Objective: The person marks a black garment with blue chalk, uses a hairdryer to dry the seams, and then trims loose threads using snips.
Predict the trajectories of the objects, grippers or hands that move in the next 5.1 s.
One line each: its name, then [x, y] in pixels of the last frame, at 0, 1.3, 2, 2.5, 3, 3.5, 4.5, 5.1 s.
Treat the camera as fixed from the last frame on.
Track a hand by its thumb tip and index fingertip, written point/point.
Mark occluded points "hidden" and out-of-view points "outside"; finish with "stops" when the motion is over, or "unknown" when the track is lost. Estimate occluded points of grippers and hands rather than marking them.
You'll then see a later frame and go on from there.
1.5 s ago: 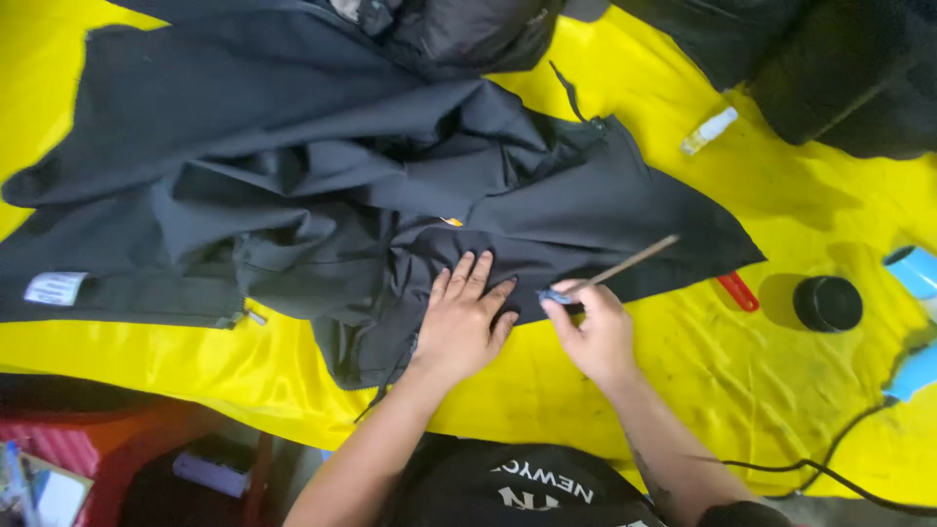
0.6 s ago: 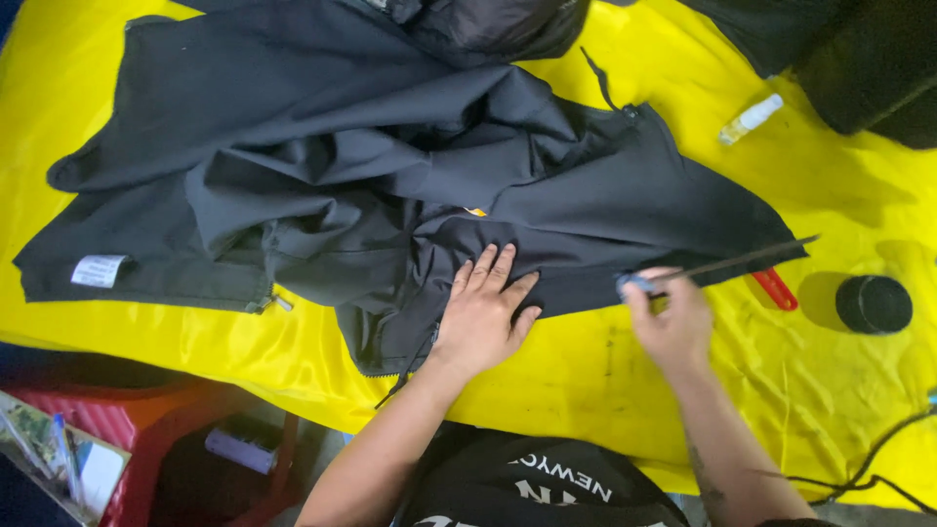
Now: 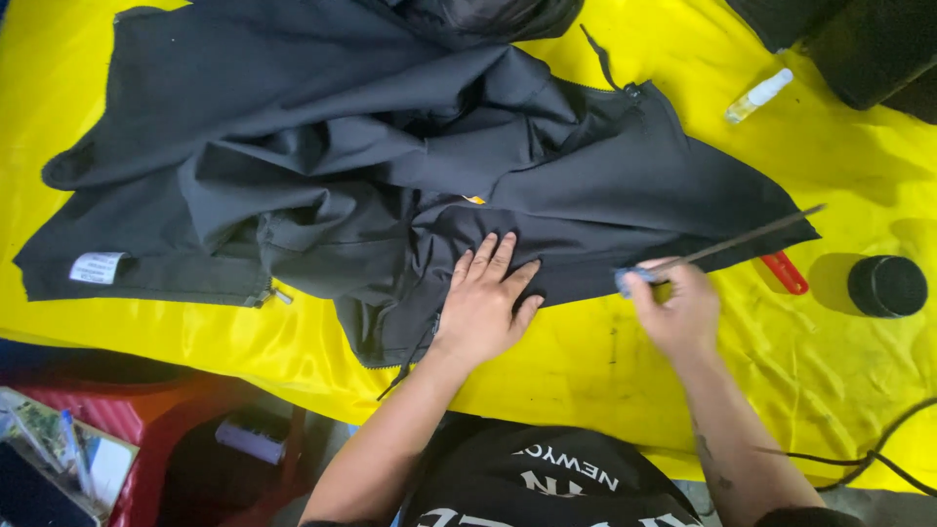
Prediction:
thin stick with blue-grey tip: [720, 246] [738, 214] [719, 221] [739, 226] [736, 232] [670, 248] [722, 260] [744, 226]
right hand: [627, 280]/[642, 274] [656, 251]/[670, 250] [627, 257]/[637, 254] [652, 256]/[670, 252] [642, 266]/[658, 260] [597, 290]/[607, 277] [634, 275]/[642, 268] [650, 259]/[662, 248]

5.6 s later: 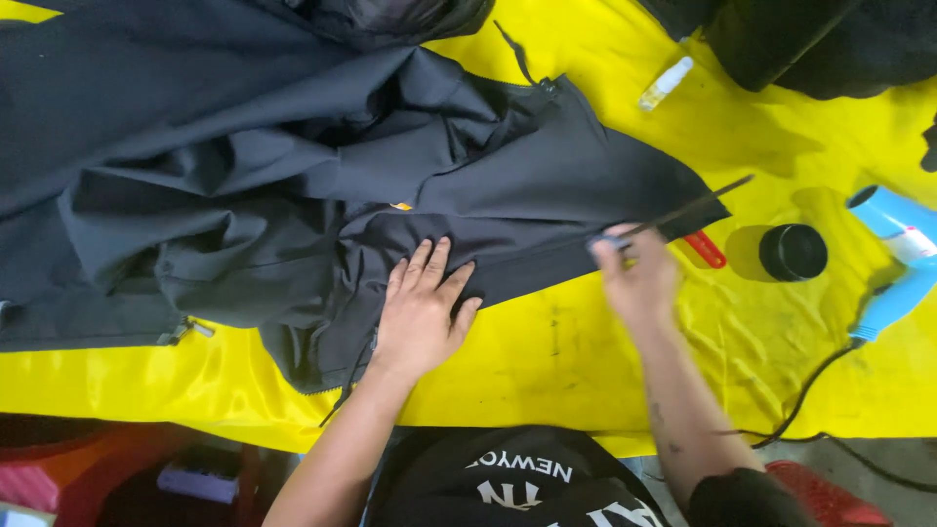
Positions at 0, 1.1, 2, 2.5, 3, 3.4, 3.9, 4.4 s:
thin stick with blue-grey tip: [674, 214] [710, 188] [670, 205] [622, 211] [614, 240] [688, 215] [682, 220] [685, 202]
right hand: [599, 242]/[614, 233] [619, 223]/[632, 218] [590, 244]/[610, 239] [553, 256]/[570, 250] [550, 274]/[560, 260] [602, 244]/[613, 240] stops

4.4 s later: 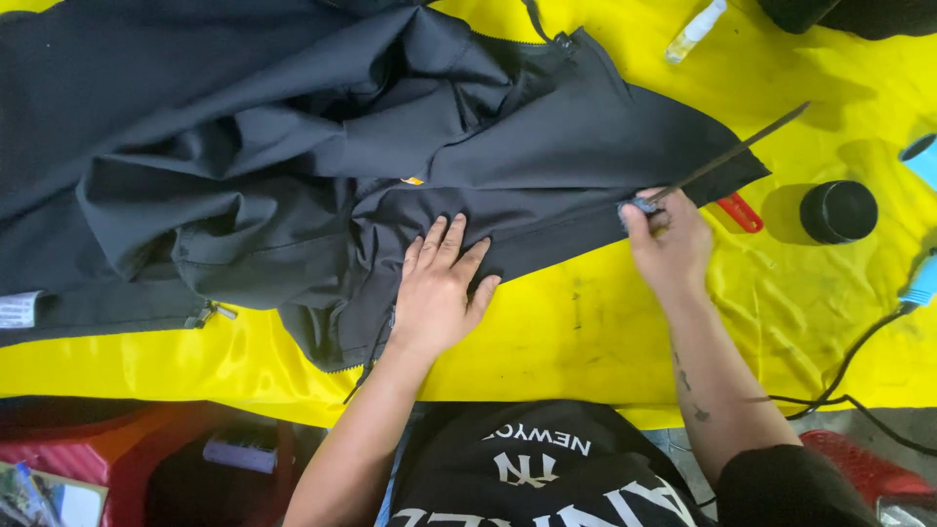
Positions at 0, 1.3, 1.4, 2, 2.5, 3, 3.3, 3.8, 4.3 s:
black hooded jacket: [315, 160] [249, 179] [248, 183] [256, 191] [288, 187] [289, 196] [281, 203] [298, 213] [301, 217]
thin stick with blue-grey tip: [717, 160] [634, 137] [580, 105] [753, 49] [717, 113] [633, 176] [612, 149] [806, 195] [672, 139]
left hand: [495, 278]/[488, 243] [321, 307]/[299, 284] [350, 320]/[324, 284] [279, 308]/[287, 294] [393, 347]/[390, 321] [478, 315]/[491, 277] [362, 296]/[381, 281] [474, 432]/[479, 397] [565, 370]/[550, 285]
right hand: [626, 207]/[644, 200] [624, 187]/[609, 174] [573, 179]/[591, 162] [714, 79]/[734, 70] [682, 160]/[678, 166] [596, 207]/[581, 224] [575, 200]/[552, 214] [792, 199]/[749, 202] [611, 185]/[681, 137]

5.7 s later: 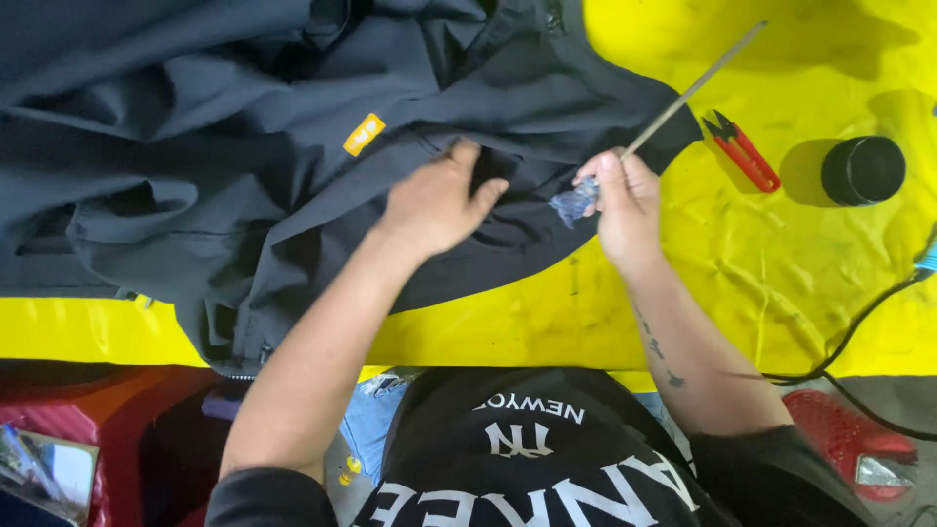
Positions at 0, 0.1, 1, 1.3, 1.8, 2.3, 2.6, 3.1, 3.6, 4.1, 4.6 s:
thin stick with blue-grey tip: [662, 119] [653, 119] [654, 180] [716, 152] [723, 136] [722, 145] [621, 205] [613, 211] [642, 200] [755, 105] [748, 100]
light blue hair dryer: [930, 255] [930, 255] [930, 255] [930, 255] [930, 255] [930, 255] [930, 255] [930, 255] [930, 255] [930, 255] outside
left hand: [504, 181]/[477, 152] [505, 165]/[451, 129] [539, 259]/[544, 220] [541, 263]/[542, 225] [535, 270]/[536, 225] [535, 270]/[535, 225] [535, 271]/[534, 224] [537, 271]/[534, 226] [533, 273]/[535, 227] [536, 270]/[534, 228] [546, 274]/[541, 224]
right hand: [608, 154]/[582, 175] [598, 159]/[580, 179] [577, 211]/[583, 201] [630, 183]/[642, 176] [630, 172]/[643, 168] [625, 181]/[641, 172] [561, 226]/[572, 220] [551, 239]/[556, 227] [565, 233]/[571, 218] [798, 158]/[806, 142] outside

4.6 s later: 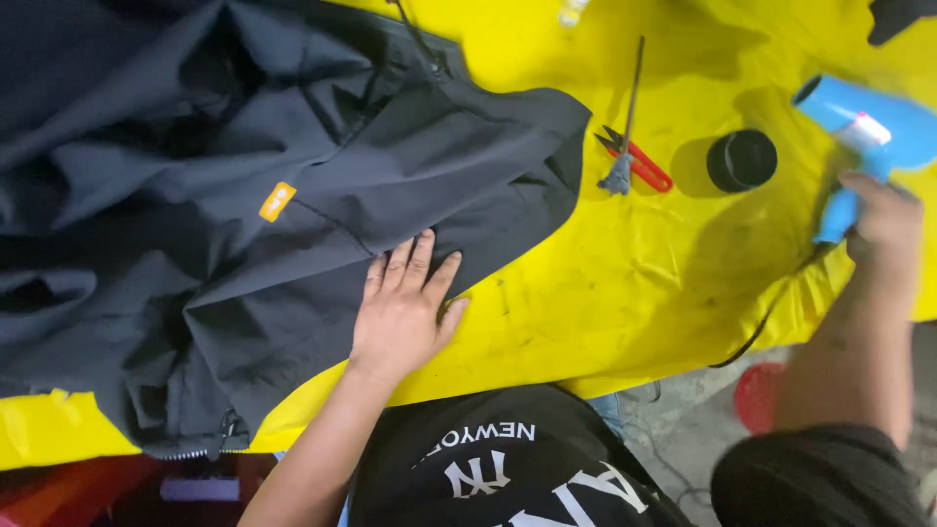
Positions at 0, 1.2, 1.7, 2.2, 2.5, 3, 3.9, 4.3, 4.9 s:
light blue hair dryer: [870, 138] [394, 313] [363, 313] [304, 330] [360, 311] [383, 311] [133, 507] [19, 526] [309, 353]
left hand: [468, 301]/[457, 254] [404, 402]/[382, 355] [411, 407]/[387, 357] [407, 390]/[369, 333] [388, 401]/[354, 349] [389, 408]/[353, 350] [297, 458]/[261, 437] [224, 465]/[189, 451] [314, 430]/[278, 400]
right hand: [842, 207]/[841, 174] [586, 321]/[596, 304] [559, 321]/[576, 299] [529, 341]/[530, 313] [542, 329]/[552, 294] [562, 317]/[593, 280] [321, 471]/[318, 416] [299, 450]/[301, 395] [428, 386]/[440, 353]

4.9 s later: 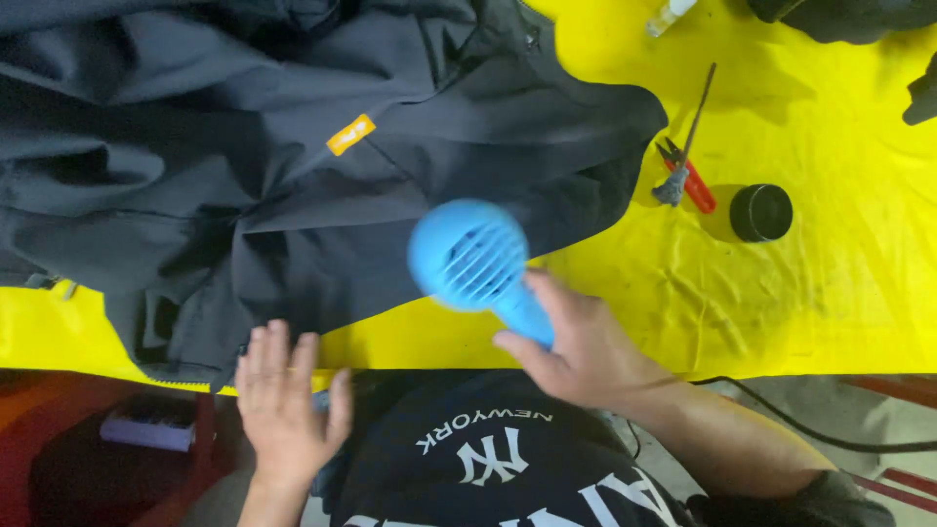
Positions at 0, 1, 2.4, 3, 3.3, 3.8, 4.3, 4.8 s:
light blue hair dryer: [477, 266] [538, 283] [472, 285] [326, 344] [465, 253] [549, 259] [570, 263] [652, 239]
left hand: [341, 375]/[312, 337] [454, 354]/[411, 287] [324, 338]/[306, 319] [52, 373]/[146, 299] [127, 347]/[156, 297] [319, 291]/[294, 264] [452, 286]/[450, 245] [512, 329]/[494, 261]
right hand: [494, 344]/[505, 314] [551, 354]/[565, 314] [490, 362]/[507, 319] [390, 412]/[379, 350] [487, 342]/[485, 301] [569, 343]/[568, 302] [574, 327]/[593, 296] [648, 309]/[660, 276]

